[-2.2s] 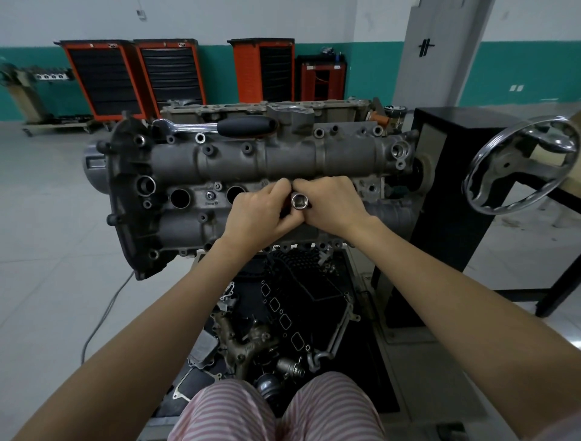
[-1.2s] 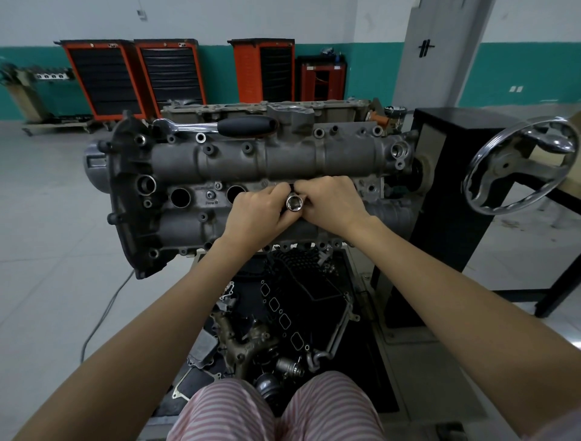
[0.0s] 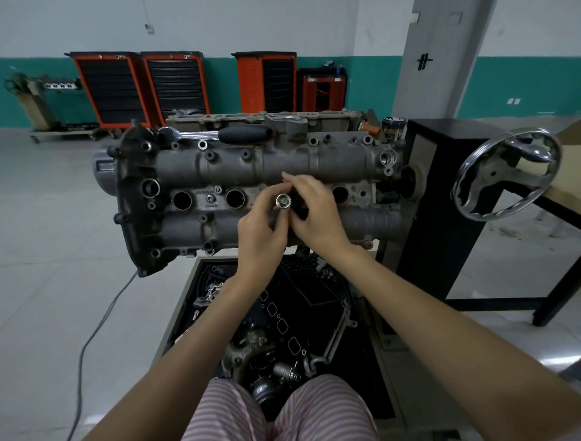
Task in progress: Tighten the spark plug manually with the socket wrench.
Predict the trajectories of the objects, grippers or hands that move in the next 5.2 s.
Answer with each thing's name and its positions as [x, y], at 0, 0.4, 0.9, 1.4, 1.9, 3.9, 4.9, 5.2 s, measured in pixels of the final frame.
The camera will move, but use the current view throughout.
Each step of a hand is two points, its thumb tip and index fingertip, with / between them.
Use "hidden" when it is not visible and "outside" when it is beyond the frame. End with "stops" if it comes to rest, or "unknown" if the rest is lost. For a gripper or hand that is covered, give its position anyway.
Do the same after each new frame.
chrome spark plug socket with extension: [283, 201] [296, 200] [291, 203] [288, 201] [291, 206] stops
left hand: [282, 206]/[287, 184] [296, 203]/[287, 201] [290, 211]/[290, 186] [294, 201]/[289, 178] [276, 169]/[294, 153] [274, 138]/[305, 133] [299, 195]/[280, 214] [297, 197]/[281, 211]
right hand: [287, 207]/[284, 176] [289, 205]/[291, 202] [287, 207]/[285, 189] [303, 206]/[301, 187] [293, 188]/[283, 173] [285, 217]/[286, 189] [287, 190]/[297, 190] [293, 199]/[303, 202]

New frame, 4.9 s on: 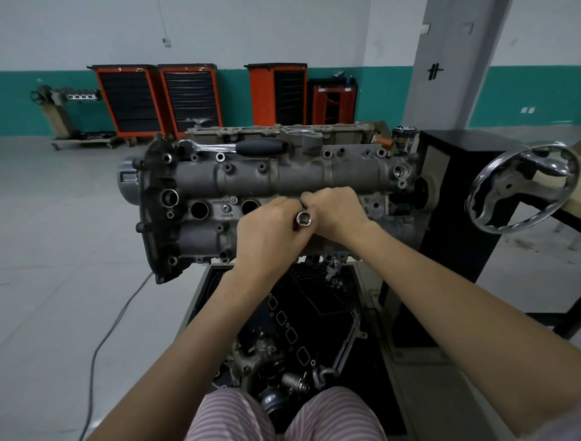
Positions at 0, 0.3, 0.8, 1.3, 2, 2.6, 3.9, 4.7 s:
chrome spark plug socket with extension: [304, 219] [308, 220] [306, 218] [308, 217] [304, 215] [307, 212] [310, 212] [305, 205]
left hand: [314, 207]/[295, 226] [312, 209]/[297, 222] [310, 199]/[292, 226] [321, 206]/[293, 219] [310, 205]/[286, 215] [311, 207]/[289, 213] stops
right hand: [300, 201]/[311, 201] [306, 210]/[316, 213] [308, 209]/[318, 223] [311, 221]/[317, 218] [306, 216]/[319, 222] [304, 212]/[315, 216] [308, 216]/[318, 219] [300, 214]/[312, 208]

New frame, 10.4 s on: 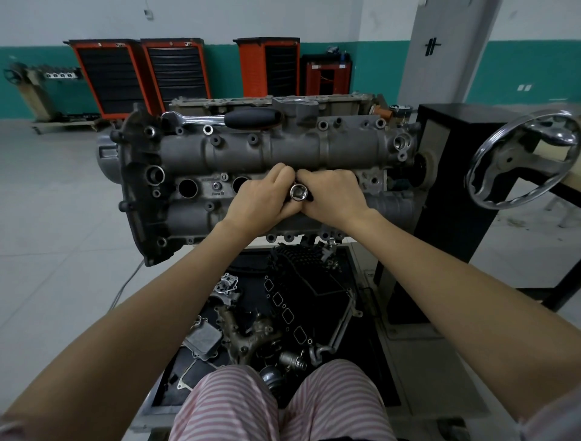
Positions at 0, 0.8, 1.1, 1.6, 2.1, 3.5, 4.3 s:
right hand: [298, 189]/[304, 181] [305, 192]/[311, 191] [296, 191]/[305, 181] [305, 195]/[312, 194] [308, 199]/[314, 197] [299, 190]/[308, 187] [298, 190]/[306, 179]

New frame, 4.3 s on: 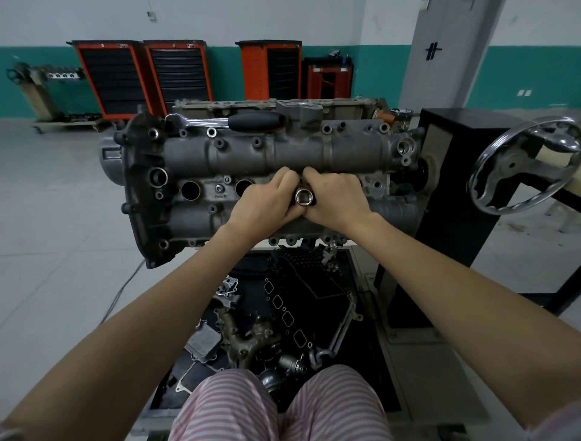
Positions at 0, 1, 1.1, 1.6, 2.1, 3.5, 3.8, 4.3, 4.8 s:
right hand: [301, 193]/[309, 183] [306, 193]/[312, 190] [307, 201]/[314, 198] [306, 197]/[314, 191] [301, 195]/[311, 183] [305, 194]/[312, 187] [312, 200]/[316, 197] [308, 195]/[314, 192] [303, 194]/[312, 185]

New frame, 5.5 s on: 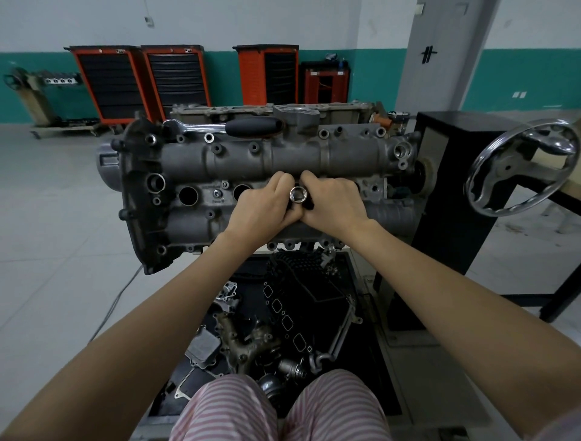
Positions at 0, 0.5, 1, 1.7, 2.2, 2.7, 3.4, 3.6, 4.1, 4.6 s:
left hand: [299, 195]/[282, 196] [300, 196]/[282, 196] [304, 196]/[283, 194] [304, 195]/[283, 196] [303, 196]/[282, 193] [301, 195]/[281, 194] [301, 196]/[282, 195] [303, 194]/[282, 196] [302, 198]/[283, 194] [302, 196]/[290, 187]
right hand: [300, 197]/[309, 187] [302, 196]/[309, 195] [307, 200]/[309, 197] [305, 197]/[311, 200] [302, 198]/[307, 198] [303, 200]/[311, 194] [303, 199]/[311, 194] [306, 201]/[313, 201] [307, 205]/[311, 199] [300, 199]/[308, 192]

